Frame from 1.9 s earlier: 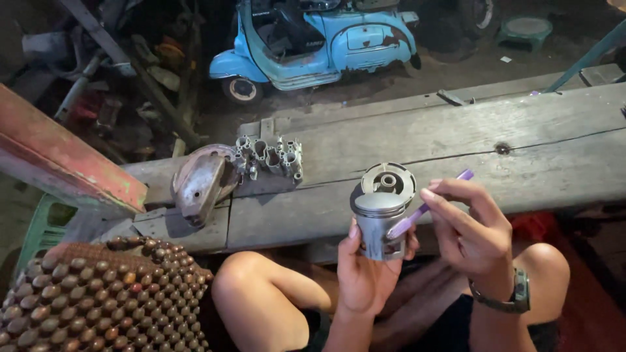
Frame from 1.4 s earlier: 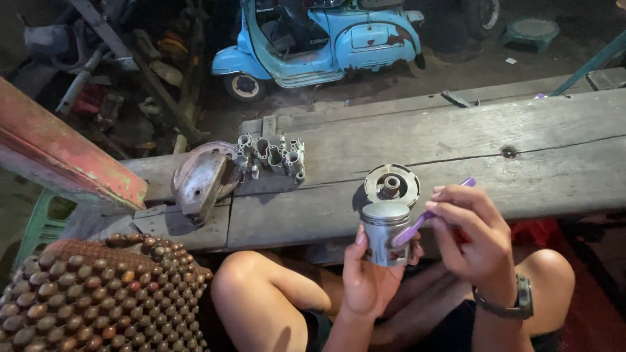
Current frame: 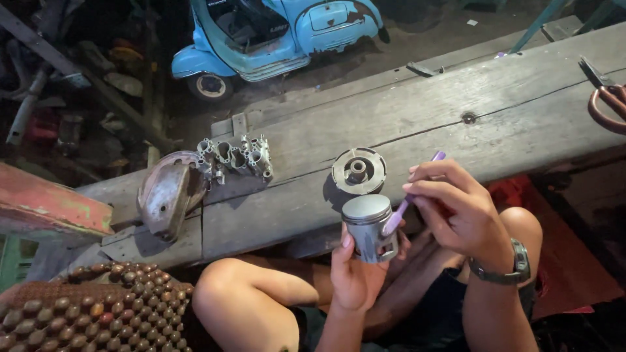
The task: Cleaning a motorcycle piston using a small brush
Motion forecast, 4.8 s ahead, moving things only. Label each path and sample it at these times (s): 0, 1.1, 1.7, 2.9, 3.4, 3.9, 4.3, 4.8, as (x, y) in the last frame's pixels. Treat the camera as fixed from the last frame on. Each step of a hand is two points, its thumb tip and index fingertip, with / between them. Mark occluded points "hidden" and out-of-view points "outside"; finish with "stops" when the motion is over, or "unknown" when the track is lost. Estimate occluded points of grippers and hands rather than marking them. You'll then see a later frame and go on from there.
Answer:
silver metal piston: (370, 228) (368, 224) (365, 223) (358, 220) stops
purple toothbrush: (411, 195) (409, 197) (401, 200) (401, 200) (398, 193) (390, 203) (397, 192) (392, 199)
left hand: (350, 238)/(375, 203) (349, 233)/(370, 200) (346, 232)/(365, 199) (339, 229)/(360, 197) (335, 230)/(352, 196) stops
right hand: (417, 203)/(408, 192) (415, 201)/(408, 192) (405, 208)/(398, 198) (410, 204)/(398, 194) (406, 195)/(398, 184) (400, 209)/(387, 201) (408, 195)/(395, 184) (402, 205)/(390, 194)

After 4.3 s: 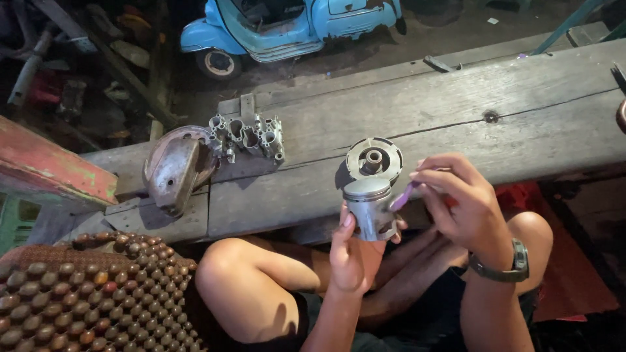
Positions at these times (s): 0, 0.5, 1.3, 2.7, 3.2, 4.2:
silver metal piston: (371, 208) (370, 208) (368, 208) (368, 205) (363, 220) (366, 230)
left hand: (352, 219)/(367, 184) (350, 217)/(369, 185) (348, 217)/(369, 186) (368, 223)/(353, 184) (339, 226)/(369, 189) (340, 223)/(378, 194)
right hand: (425, 190)/(413, 177) (417, 199)/(407, 187) (426, 189)/(418, 174) (420, 197)/(412, 185) (425, 192)/(416, 180) (437, 191)/(429, 176)

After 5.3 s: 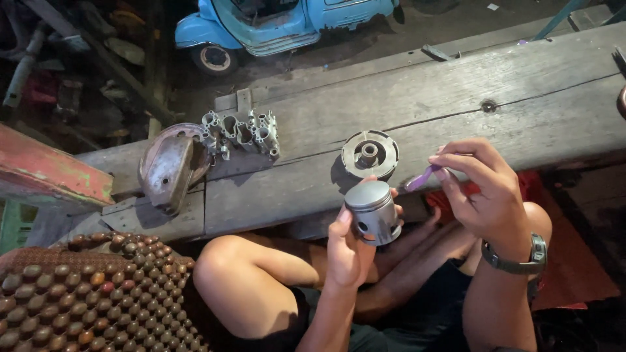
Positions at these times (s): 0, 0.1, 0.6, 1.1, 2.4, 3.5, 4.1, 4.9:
silver metal piston: (373, 212) (373, 213) (368, 216) (359, 223) (365, 223) (364, 216) stops
purple toothbrush: (431, 170) (431, 170) (432, 171) (428, 177) (416, 183) (413, 187) (412, 189) (405, 197)
left hand: (347, 211)/(372, 177) (351, 211)/(372, 177) (348, 214)/(362, 175) (328, 211)/(376, 184) (333, 213)/(374, 180) (340, 214)/(361, 174) (336, 212)/(361, 174) (337, 205)/(358, 173)
right hand: (440, 175)/(434, 162) (438, 176)/(433, 161) (440, 176)/(435, 162) (438, 182)/(433, 167) (427, 188)/(416, 173) (426, 195)/(412, 180) (425, 198)/(411, 181) (418, 205)/(402, 192)

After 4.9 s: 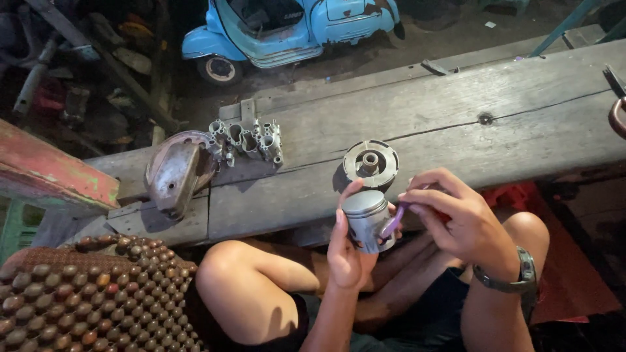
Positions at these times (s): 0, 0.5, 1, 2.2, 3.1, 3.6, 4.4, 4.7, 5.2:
left hand: (339, 211)/(360, 180) (331, 209)/(354, 180) (333, 210)/(361, 181) (365, 229)/(375, 187) (341, 215)/(371, 180) (340, 213)/(371, 182) (346, 220)/(366, 183) (342, 216)/(365, 182) (336, 216)/(374, 197)
right hand: (417, 212)/(402, 199) (424, 204)/(411, 190) (418, 209)/(403, 194) (426, 202)/(414, 189) (421, 205)/(409, 190) (423, 206)/(408, 192) (422, 200)/(412, 188) (421, 199)/(410, 186) (417, 207)/(406, 193)

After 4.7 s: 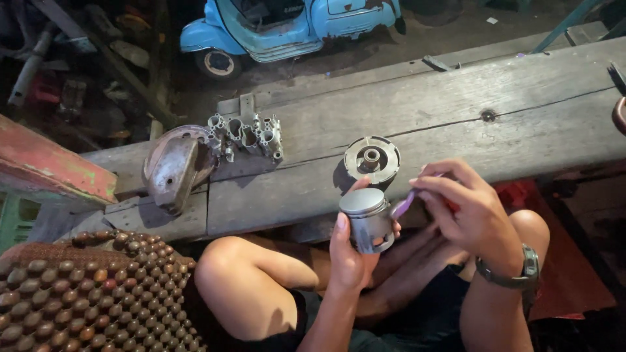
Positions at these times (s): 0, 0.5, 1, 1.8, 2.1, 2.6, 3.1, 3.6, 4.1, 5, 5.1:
purple toothbrush: (415, 193) (410, 199) (430, 196) (427, 193) (428, 192) (422, 192) (418, 193) (416, 192) (416, 188) (422, 194) (423, 192)
left hand: (343, 214)/(367, 179) (337, 213)/(376, 195) (342, 222)/(384, 195) (348, 219)/(384, 189) (339, 219)/(382, 189) (338, 216)/(384, 193) (348, 220)/(387, 193) (333, 213)/(386, 192) (327, 213)/(381, 194) (325, 224)/(384, 193) (325, 218)/(383, 191)
right hand: (424, 197)/(413, 184) (419, 205)/(408, 191) (439, 198)/(432, 185) (437, 195)/(427, 183) (439, 194)/(429, 181) (434, 196)/(422, 181) (429, 197)/(417, 184) (428, 196)/(412, 185) (432, 194)/(417, 183) (430, 201)/(418, 189) (432, 196)/(422, 188)

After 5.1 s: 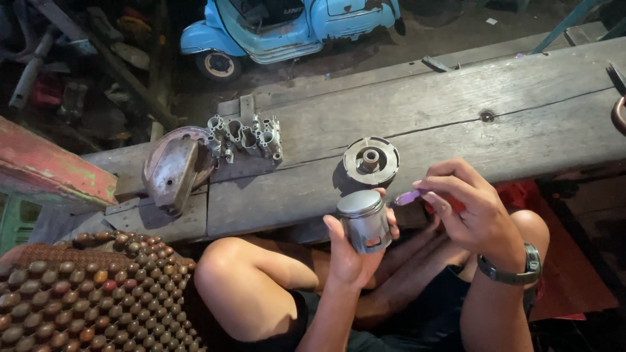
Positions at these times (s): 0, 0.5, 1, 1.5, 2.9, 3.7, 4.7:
silver metal piston: (364, 221) (365, 221) (366, 218) (366, 219) (373, 215) (375, 211) (370, 209)
purple toothbrush: (421, 192) (420, 189) (416, 191) (414, 194) (416, 197) (412, 201) (403, 204)
left hand: (323, 218)/(381, 191) (328, 211)/(382, 195) (337, 215)/(375, 193) (349, 217)/(376, 190) (350, 225)/(379, 193) (364, 225)/(377, 191) (355, 218)/(370, 193)
right hand: (429, 196)/(419, 188) (427, 197)/(416, 187) (425, 198)/(413, 187) (423, 203)/(411, 189) (427, 205)/(413, 192) (423, 206)/(412, 193) (413, 213)/(399, 199)

